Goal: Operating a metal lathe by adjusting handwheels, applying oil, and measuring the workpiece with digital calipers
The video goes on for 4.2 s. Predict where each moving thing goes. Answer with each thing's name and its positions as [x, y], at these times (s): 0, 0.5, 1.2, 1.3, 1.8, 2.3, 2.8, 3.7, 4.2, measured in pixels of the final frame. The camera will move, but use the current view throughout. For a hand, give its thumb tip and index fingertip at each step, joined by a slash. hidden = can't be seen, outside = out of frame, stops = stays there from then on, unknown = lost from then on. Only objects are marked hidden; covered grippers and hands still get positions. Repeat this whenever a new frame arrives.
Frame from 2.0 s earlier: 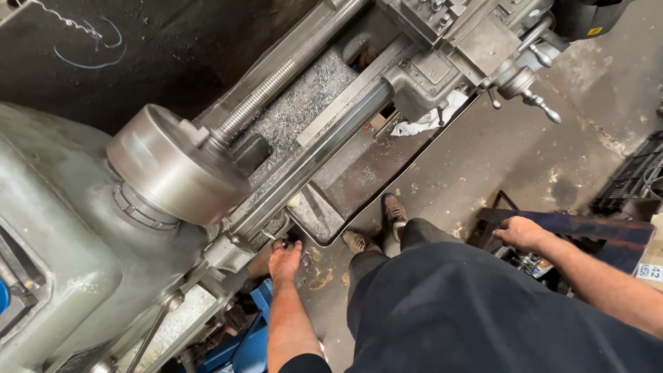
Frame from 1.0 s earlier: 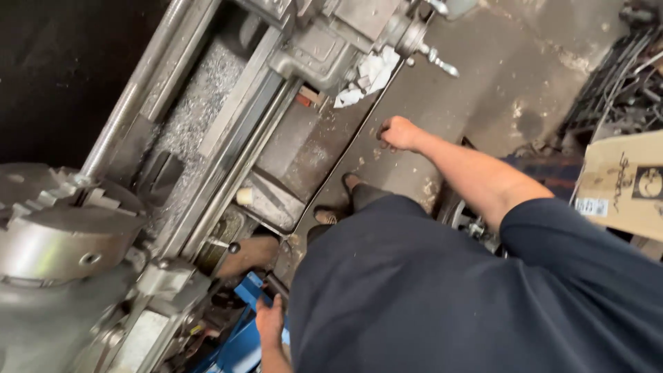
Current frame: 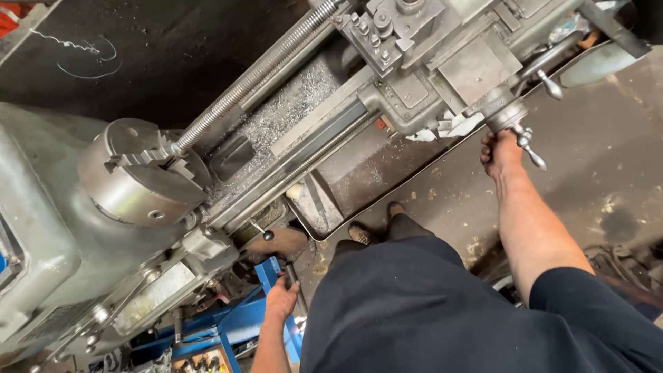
long steel speed selector lever: [70, 342] [70, 342] [70, 342] [70, 342] [70, 342] [106, 327] [82, 343] [76, 349] [79, 350]
thin metal pin: hidden hidden hidden hidden [265, 307] [241, 304] [245, 295] [146, 313] [131, 321]
left hand: [298, 282]/[288, 277] [304, 282]/[296, 279] [260, 327]/[261, 323] [246, 336]/[249, 331] [115, 344]/[99, 349] [135, 321]/[133, 322] [90, 332]/[105, 338] [65, 332]/[94, 332] [75, 330]/[97, 336]
right hand: [499, 136]/[494, 133] [435, 198]/[435, 201] [318, 243]/[321, 239] [310, 259]/[314, 255] [270, 311]/[276, 310] [245, 305]/[251, 306] [247, 301]/[253, 296] [149, 322]/[151, 316] [134, 328]/[136, 329]

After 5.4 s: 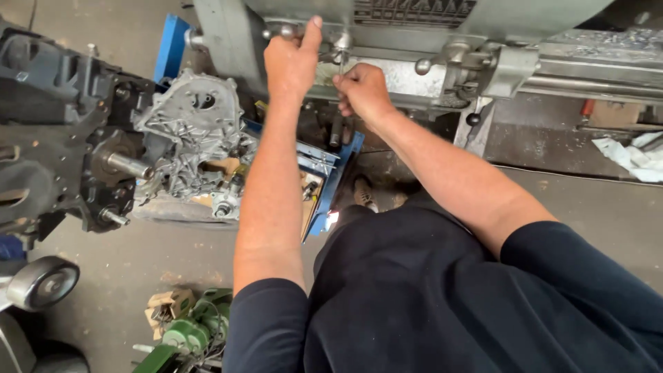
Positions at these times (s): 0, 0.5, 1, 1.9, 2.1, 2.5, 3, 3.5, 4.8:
left hand: [317, 20]/[311, 60] [312, 18]/[314, 58] [312, 18]/[310, 59] [311, 19]/[309, 60] [311, 20]/[307, 61] [311, 21]/[310, 65] [310, 21]/[305, 65] [308, 23]/[309, 58] [342, 129]/[341, 135]
right hand: [335, 78]/[342, 87] [335, 80]/[334, 85] [336, 83]/[338, 87] [331, 85]/[330, 92] [334, 85]/[331, 95] [336, 75]/[335, 89] [333, 73]/[333, 85] [331, 71]/[332, 83] [435, 169]/[436, 174]

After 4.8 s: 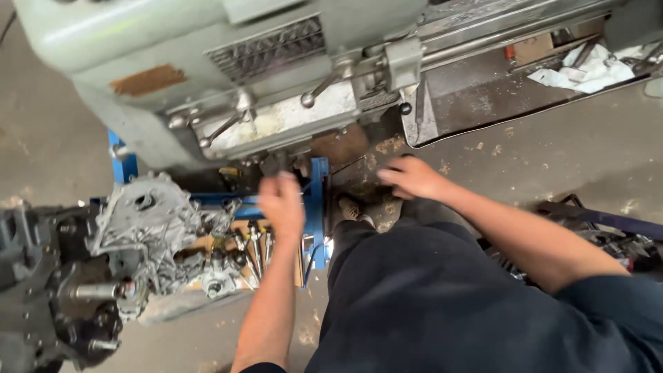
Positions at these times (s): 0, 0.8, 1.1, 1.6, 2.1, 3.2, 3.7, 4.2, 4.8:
control lever with black ball knob: [405, 107] [399, 93] [401, 97] [401, 97] [408, 99] stops
left hand: [283, 177]/[286, 182] [398, 100]/[385, 101] [394, 104]/[385, 102] [391, 94]/[382, 104] [397, 122]/[378, 126] [458, 194]/[443, 198] [491, 170]/[469, 172] [469, 194]/[451, 198] [488, 176]/[468, 179]
right hand: [383, 174]/[388, 177] [565, 236]/[566, 243] [557, 238]/[559, 245] [537, 226]/[540, 231] [611, 156]/[603, 168] outside outside outside [631, 145]/[625, 149]

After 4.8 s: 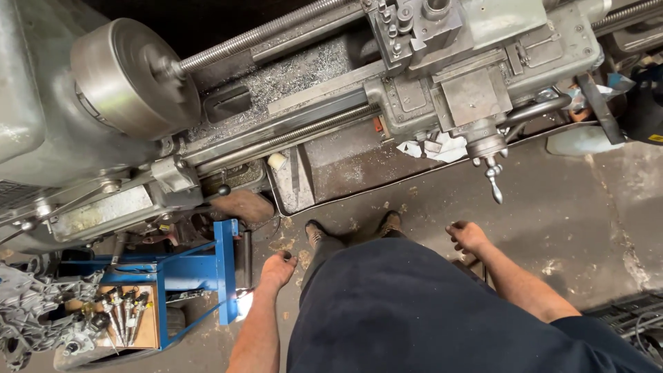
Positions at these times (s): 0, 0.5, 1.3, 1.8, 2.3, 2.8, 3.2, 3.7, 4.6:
left hand: [297, 258]/[290, 257] [296, 266]/[290, 266] [109, 275]/[121, 271] outside/[20, 235] outside/[24, 230] [35, 247]/[36, 245] [172, 265]/[179, 279] [229, 263]/[230, 267] [245, 273]/[246, 278]

